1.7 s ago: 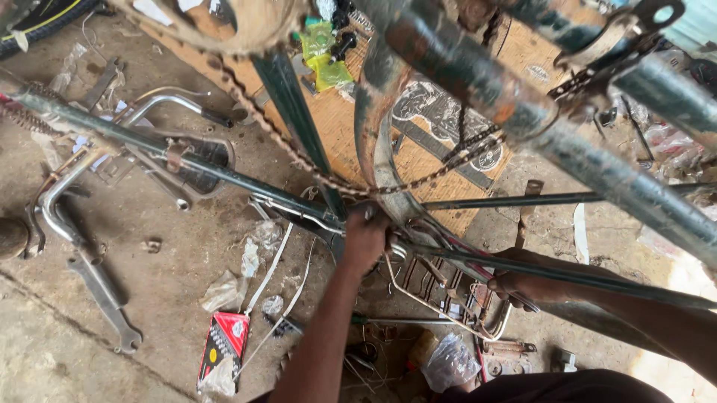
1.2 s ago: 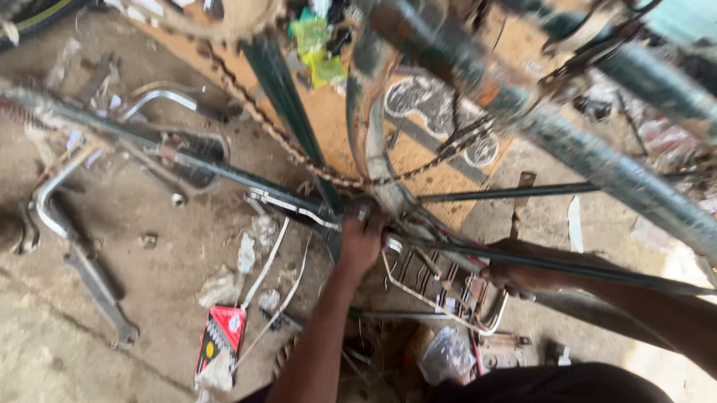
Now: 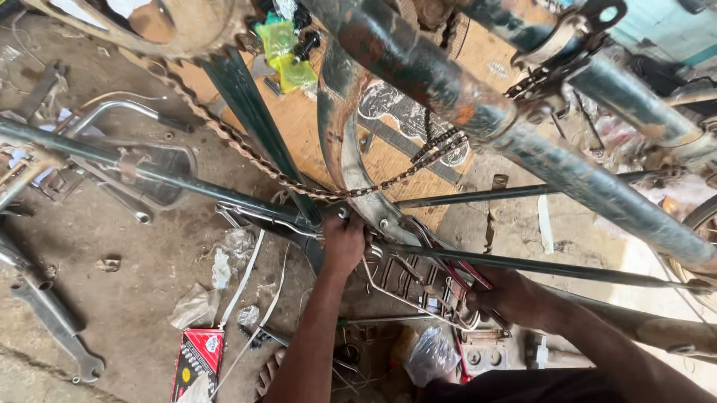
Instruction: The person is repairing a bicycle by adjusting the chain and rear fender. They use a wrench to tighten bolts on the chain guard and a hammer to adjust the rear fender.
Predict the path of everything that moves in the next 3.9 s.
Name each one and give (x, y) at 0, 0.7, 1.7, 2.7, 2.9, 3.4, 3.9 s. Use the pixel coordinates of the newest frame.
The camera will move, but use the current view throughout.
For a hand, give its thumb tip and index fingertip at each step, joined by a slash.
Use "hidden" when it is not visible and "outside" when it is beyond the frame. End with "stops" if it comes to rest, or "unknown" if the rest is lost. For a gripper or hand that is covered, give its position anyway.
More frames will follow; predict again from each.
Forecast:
small metal wrench: (343, 214) (339, 217) (344, 237) (355, 256) (344, 252) (346, 254) (348, 256)
left hand: (362, 208)/(368, 217) (358, 212)/(370, 220) (359, 222)/(364, 233) (367, 230)/(371, 232) (360, 221)/(362, 215) (362, 210)/(366, 211) (361, 237)/(366, 244)
right hand: (466, 295)/(456, 271) (459, 254)/(460, 272) (462, 289)/(467, 289) (453, 270)/(453, 280) (457, 268)/(448, 269) (455, 268)/(461, 280) (457, 275)/(452, 281)

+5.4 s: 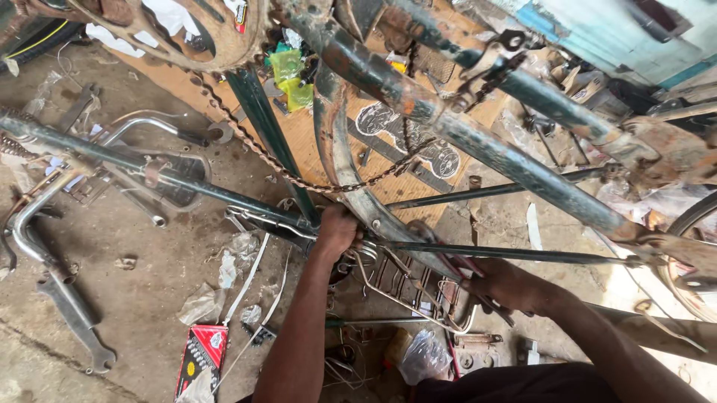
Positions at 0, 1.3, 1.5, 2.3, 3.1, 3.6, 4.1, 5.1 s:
red-handled pliers: (463, 271) (434, 272) (426, 272) (414, 318) hidden hidden hidden (400, 338)
small metal wrench: hidden (337, 222) (337, 239) (319, 212) hidden hidden hidden hidden
curved metal rear fender: (381, 222) (381, 222) (381, 222) (381, 222) (381, 222) (403, 251) (415, 243) (490, 274)
rusty bicycle chain: (330, 190) (330, 190) (330, 190) (330, 190) (330, 190) (330, 190) (330, 190) (377, 179)
left hand: (358, 213)/(362, 219) (352, 230)/(350, 246) (354, 229)/(357, 235) (336, 202)/(344, 205) (370, 271)/(369, 273) (334, 86)/(310, 84) (325, 116)/(322, 120) (392, 172)/(394, 155)
right hand: (462, 283)/(463, 281) (430, 268)/(430, 274) (430, 266)/(428, 267) (407, 355)/(407, 343) (360, 380)/(355, 371) (332, 381)/(337, 375) (330, 363)/(334, 352) (418, 374)/(374, 348)

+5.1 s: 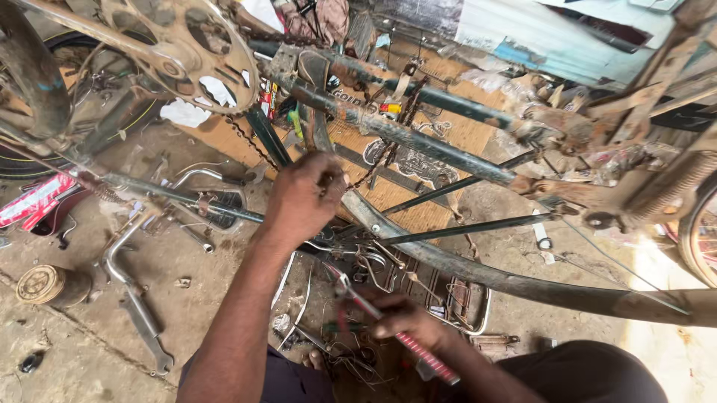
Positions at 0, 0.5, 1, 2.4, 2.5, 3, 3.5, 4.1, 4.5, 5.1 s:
red-handled pliers: (370, 310) (358, 304) (358, 290) (351, 308) (351, 305) (379, 279) (378, 200) (341, 163) (372, 192) (568, 279)
curved metal rear fender: (409, 244) (409, 244) (409, 244) (409, 244) (409, 244) (409, 244) (409, 244) (422, 235) (443, 240) (416, 244)
rusty bicycle chain: (336, 185) (348, 186) (366, 177) (290, 116) (290, 116) (290, 116) (290, 116) (279, 110) hidden hidden
left hand: (342, 177)/(342, 165) (414, 3)/outside (445, 55)/(437, 58) (108, 56)/(69, 18) (176, 91)/(144, 54) (272, 108)/(269, 116) (282, 141)/(299, 124) (286, 158)/(270, 125) (324, 143)/(293, 126) (341, 145)/(304, 111)
right hand: (379, 334)/(353, 322) (377, 324)/(350, 309) (380, 310)/(353, 310) (358, 332)/(356, 308) (363, 326)/(364, 308) (367, 295)/(368, 271) (355, 221)/(373, 207) (330, 179)/(340, 177) (380, 227)/(369, 193) (572, 311)/(566, 287)

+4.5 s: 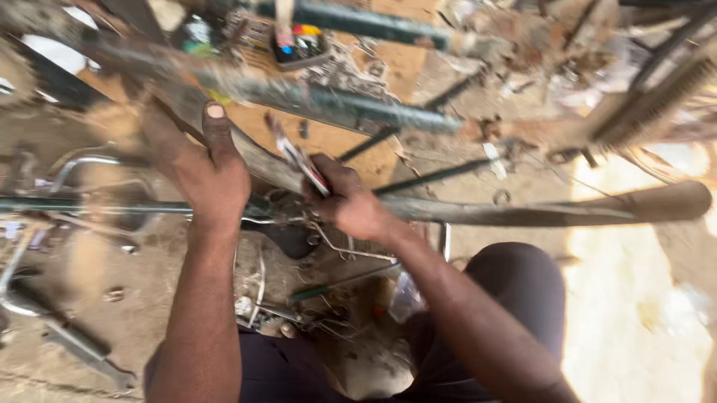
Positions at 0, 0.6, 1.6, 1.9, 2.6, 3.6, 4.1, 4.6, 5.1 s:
red-handled pliers: (303, 163) (537, 212) (516, 285) (508, 311) (343, 263) (312, 240) (271, 232) (316, 190) (329, 181)
hammer with wooden handle: (518, 280) (518, 280) (492, 314) (483, 327) (286, 297) (186, 218) (202, 169) (182, 149) (166, 126)
curved metal rear fender: (398, 208) (371, 209) stops
left hand: (220, 112)/(166, 97) (243, 111)/(170, 74) (318, 253)/(318, 216) (420, 281)/(409, 206) (317, 323)/(291, 245) (109, 218)/(169, 197) (175, 184)/(184, 152) (230, 159)/(116, 111) (219, 146)/(100, 89)
right hand: (323, 204)/(299, 166) (544, 246)/(535, 219) (488, 261)/(505, 237) (480, 283)/(504, 262) (293, 267)/(321, 243) (283, 245)/(280, 231) (260, 266)/(262, 224) (290, 204)/(297, 185) (302, 187)/(301, 149)

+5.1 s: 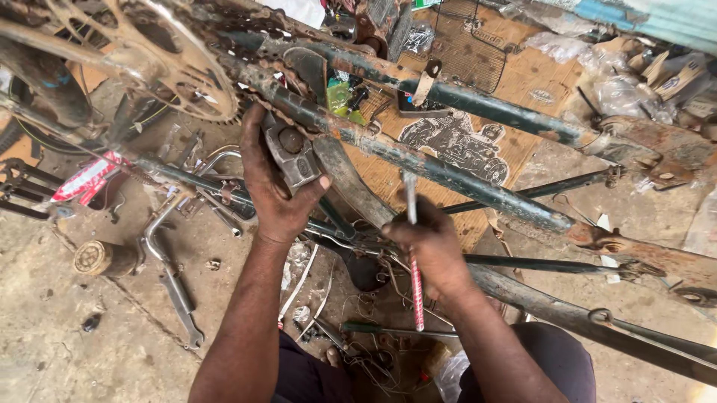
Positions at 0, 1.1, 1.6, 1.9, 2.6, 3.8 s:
red-handled pliers: (412, 229) (374, 149) (339, 175) (347, 180) (419, 153) (388, 174)
hammer with wooden handle: (294, 153) (290, 155) (285, 166) (295, 164) (291, 142) (290, 146)
left hand: (328, 179)/(256, 116) (271, 171)/(250, 115) (265, 165)/(258, 110) (279, 161)/(263, 111) (280, 165)/(270, 115) (295, 161)/(255, 130)
right hand: (387, 229)/(394, 192) (356, 177)/(379, 166) (344, 188)/(365, 175) (385, 162)/(387, 156) (395, 156)/(409, 140) (371, 175)/(380, 173)

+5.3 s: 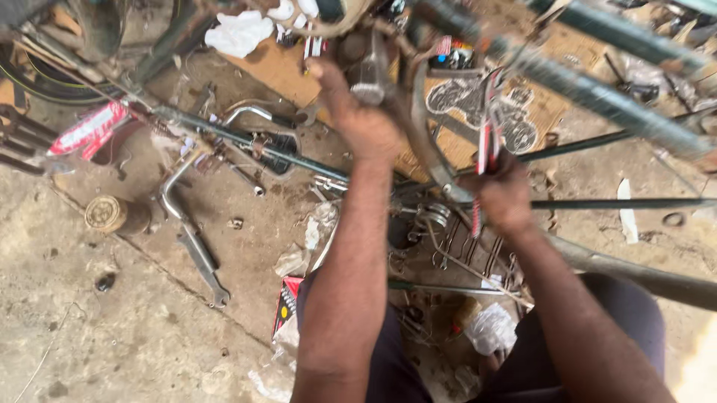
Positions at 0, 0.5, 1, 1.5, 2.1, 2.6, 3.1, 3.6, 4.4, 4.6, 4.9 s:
red-handled pliers: (486, 146) (488, 145) (480, 147) (484, 150) (482, 158) (507, 122) (520, 119) (514, 136) (481, 126) (489, 119) (481, 120)
hammer with wooden handle: (364, 65) (368, 68) (379, 87) (390, 96) (409, 79) (390, 92) (394, 87) (391, 90) (371, 74) (377, 56) (391, 55)
left hand: (320, 71)/(353, 37) (335, 59)/(367, 40) (349, 82)/(362, 48) (373, 94)/(379, 71) (408, 87)/(379, 41) (389, 98)/(355, 56) (391, 95)/(372, 60) (386, 97)/(368, 60) (351, 84)/(338, 40) (352, 67)/(345, 16) (376, 70)/(345, 22)
right hand: (459, 177)/(474, 165) (466, 180)/(474, 158) (453, 182)/(467, 157) (460, 178)/(465, 151) (477, 180)/(476, 138) (487, 151)/(513, 106) (490, 132)/(504, 121) (484, 140)/(492, 132) (477, 151)/(482, 108) (485, 144)/(489, 98) (476, 127)/(472, 93)

